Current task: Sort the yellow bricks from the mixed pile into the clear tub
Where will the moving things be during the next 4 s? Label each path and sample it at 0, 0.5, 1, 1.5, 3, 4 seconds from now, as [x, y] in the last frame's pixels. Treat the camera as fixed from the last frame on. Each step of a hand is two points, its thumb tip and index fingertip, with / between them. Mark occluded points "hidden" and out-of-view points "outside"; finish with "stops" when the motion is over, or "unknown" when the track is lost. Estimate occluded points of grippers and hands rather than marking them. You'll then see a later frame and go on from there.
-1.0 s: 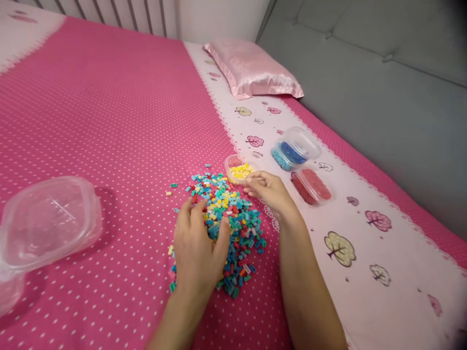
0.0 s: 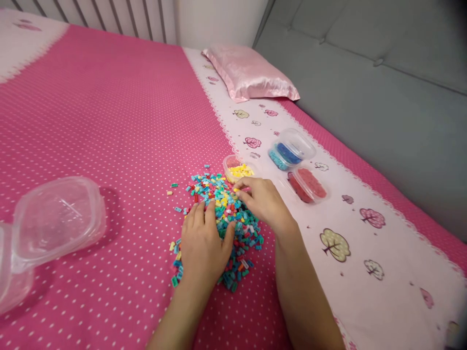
small yellow brick: [236, 190] [252, 169] hidden hidden hidden hidden
small yellow brick: hidden hidden hidden hidden [223, 201] [253, 181]
right hand: [240, 192]/[233, 190] [254, 171]/[248, 164] [257, 180]/[250, 173] [232, 184]/[232, 175] [231, 201]/[217, 199] [258, 183]/[248, 179]

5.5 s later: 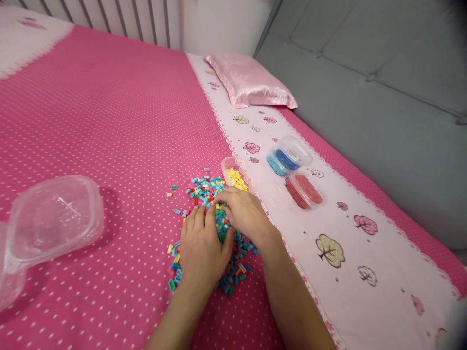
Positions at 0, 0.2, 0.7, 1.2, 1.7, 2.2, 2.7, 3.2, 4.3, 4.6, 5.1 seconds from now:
small yellow brick: hidden hidden [224, 208] [261, 180] hidden hidden hidden hidden hidden hidden hidden
small yellow brick: hidden hidden hidden hidden hidden hidden hidden [250, 214] [261, 176] hidden hidden
right hand: [227, 207]/[214, 204] [227, 207]/[216, 205] [228, 208]/[223, 208] [263, 183]/[260, 180] [266, 183]/[262, 178] [254, 234]/[250, 224] [251, 230]/[248, 223] [257, 221]/[251, 225] [259, 179]/[256, 177] [261, 179]/[259, 174] [237, 203]/[225, 199]

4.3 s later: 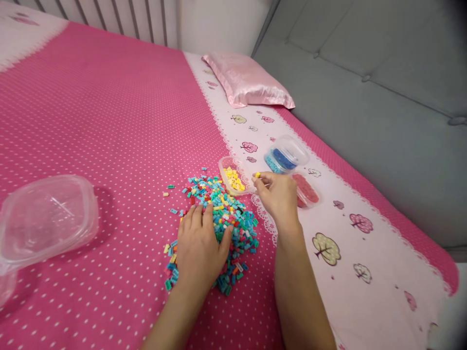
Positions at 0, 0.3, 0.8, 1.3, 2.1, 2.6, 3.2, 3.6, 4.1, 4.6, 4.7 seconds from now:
small yellow brick: hidden hidden hidden [222, 209] [256, 177] [261, 169] hidden hidden hidden hidden hidden
right hand: [256, 178]/[253, 176] [258, 178]/[256, 173] [233, 202]/[222, 198] [228, 209]/[218, 209] [258, 180]/[253, 176] [265, 175]/[258, 165] [259, 180]/[252, 174] [235, 204]/[225, 199] [233, 209]/[225, 201] [232, 212]/[228, 210] [232, 213]/[228, 209]

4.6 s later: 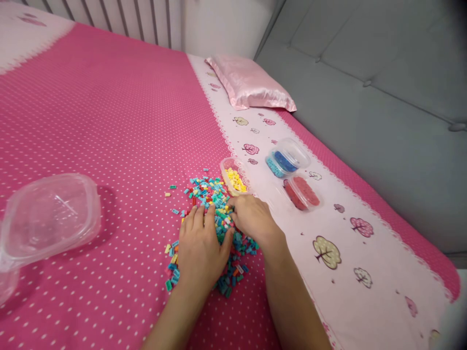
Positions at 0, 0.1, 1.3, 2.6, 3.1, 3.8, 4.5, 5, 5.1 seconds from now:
long yellow brick: hidden hidden hidden [239, 212] [259, 180] [261, 173] hidden hidden hidden
right hand: [234, 213]/[230, 212] [234, 214]/[230, 211] [238, 220]/[226, 209] [239, 218]/[236, 213] [255, 184]/[255, 180] [263, 175]/[260, 169] [258, 201]/[249, 199] [254, 220]/[238, 218] [254, 222]/[237, 218]

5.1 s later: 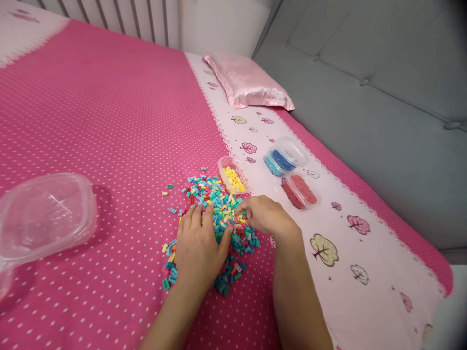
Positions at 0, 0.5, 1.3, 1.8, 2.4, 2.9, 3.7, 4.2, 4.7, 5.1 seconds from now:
pale yellow brick: hidden hidden hidden [233, 214] [242, 202] hidden hidden hidden hidden hidden
pale yellow brick: hidden hidden hidden hidden hidden hidden hidden [252, 213] [276, 161] hidden
right hand: [251, 221]/[235, 216] [249, 222]/[237, 217] [252, 217]/[242, 215] [240, 220]/[232, 219] [246, 204]/[237, 200] [255, 178]/[252, 158] [245, 216]/[246, 212] [257, 217]/[252, 215] [278, 167]/[277, 157] [270, 172]/[267, 164]

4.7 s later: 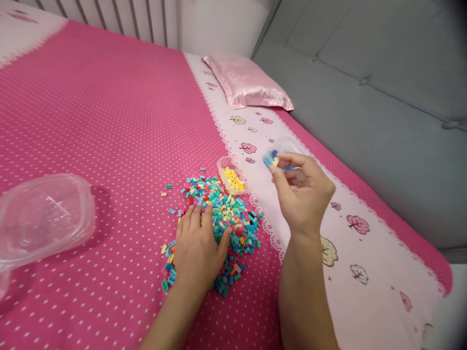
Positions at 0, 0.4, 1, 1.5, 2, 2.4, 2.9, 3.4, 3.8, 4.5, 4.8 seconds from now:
pale yellow brick: hidden hidden hidden [249, 199] [260, 167] hidden hidden hidden hidden hidden hidden
right hand: [277, 167]/[276, 157] [270, 172]/[266, 164] [246, 213]/[247, 213] [251, 201]/[251, 202] [260, 170]/[260, 168] [257, 173]/[257, 167] [256, 208]/[252, 207] [237, 223]/[237, 202] [216, 247]/[215, 215] [251, 219]/[242, 207] [261, 219]/[250, 207]

